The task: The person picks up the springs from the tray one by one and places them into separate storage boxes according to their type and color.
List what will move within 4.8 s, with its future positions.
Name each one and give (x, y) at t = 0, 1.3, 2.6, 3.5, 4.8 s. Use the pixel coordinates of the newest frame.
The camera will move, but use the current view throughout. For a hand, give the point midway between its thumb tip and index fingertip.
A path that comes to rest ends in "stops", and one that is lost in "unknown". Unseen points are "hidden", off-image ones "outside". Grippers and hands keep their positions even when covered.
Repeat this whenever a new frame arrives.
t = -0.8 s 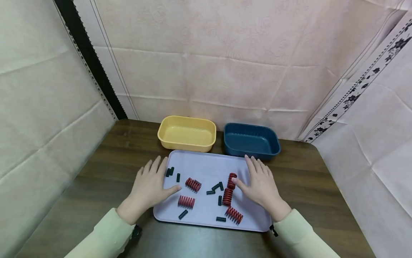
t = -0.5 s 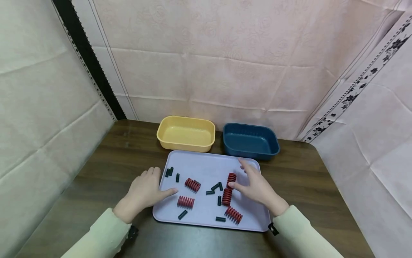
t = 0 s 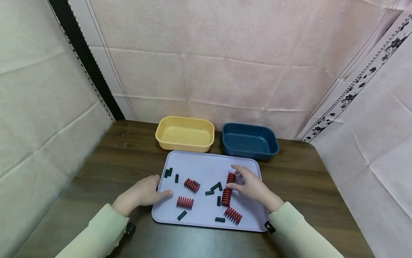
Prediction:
large red spring: (230, 179) (232, 179) (233, 179) (249, 140) (246, 148)
right hand: (228, 176) (228, 178) (230, 181) (246, 140) (240, 142)

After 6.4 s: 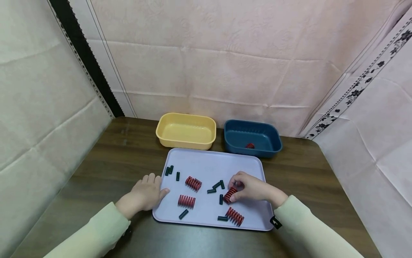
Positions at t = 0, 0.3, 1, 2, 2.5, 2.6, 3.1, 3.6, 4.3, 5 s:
large red spring: (230, 195) (231, 194) (232, 194) (232, 194) (232, 193) (232, 193) (232, 194) (237, 187) (261, 138) (260, 143)
left hand: (162, 188) (162, 185) (162, 184) (160, 173) (161, 178) stops
right hand: (228, 194) (231, 193) (231, 192) (232, 192) (231, 192) (231, 191) (232, 193) (235, 188) (260, 141) (261, 144)

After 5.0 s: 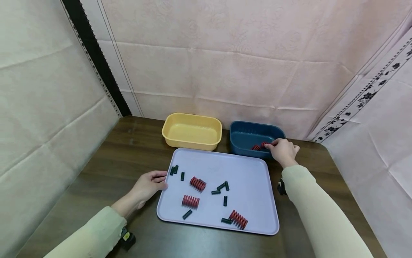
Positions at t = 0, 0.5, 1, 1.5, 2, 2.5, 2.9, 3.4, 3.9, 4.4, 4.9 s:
large red spring: (266, 145) (266, 149) (270, 150) (273, 152) hidden hidden hidden hidden hidden hidden hidden
left hand: (166, 178) (166, 178) (167, 178) (167, 179) (168, 183) (169, 187) (168, 189) (167, 189) (171, 195) (173, 201) (173, 198)
right hand: (267, 146) (268, 146) (262, 140) (231, 165) (224, 184) stops

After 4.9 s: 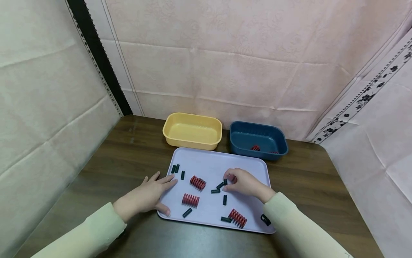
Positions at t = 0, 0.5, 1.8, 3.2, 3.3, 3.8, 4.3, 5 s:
small dark green spring: (225, 182) (228, 178) (204, 130) stops
small dark green spring: (220, 185) (220, 185) (220, 185) (219, 185) (218, 185) (218, 184) (214, 166) (214, 138)
right hand: (222, 184) (224, 180) (211, 142) (217, 184) (217, 184) (218, 183) (216, 166) (216, 139)

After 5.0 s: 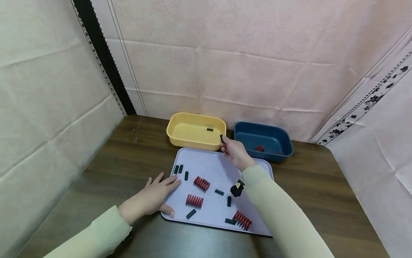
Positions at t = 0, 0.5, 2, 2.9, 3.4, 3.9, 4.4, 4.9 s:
small dark green spring: (222, 138) (206, 131) stops
small dark green spring: (219, 192) (219, 192) (219, 192) (219, 179) (226, 150) (220, 139) (186, 126) (186, 126)
right hand: (220, 139) (220, 139) (219, 192) (221, 181) (226, 149) (219, 142) (217, 144) (207, 163)

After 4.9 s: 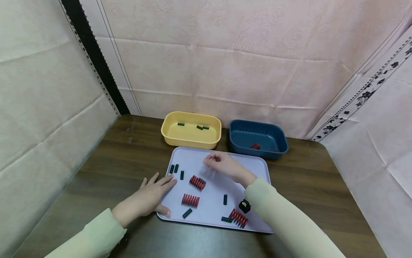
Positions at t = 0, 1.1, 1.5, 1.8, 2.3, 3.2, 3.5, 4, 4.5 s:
large red spring: (198, 183) (196, 183) (197, 181) (196, 184) (197, 184) (239, 147) (263, 141) (266, 148) (266, 141)
right hand: (203, 162) (198, 185) (199, 182) (197, 187) (200, 187) (240, 149) (263, 142) (271, 145) (265, 143)

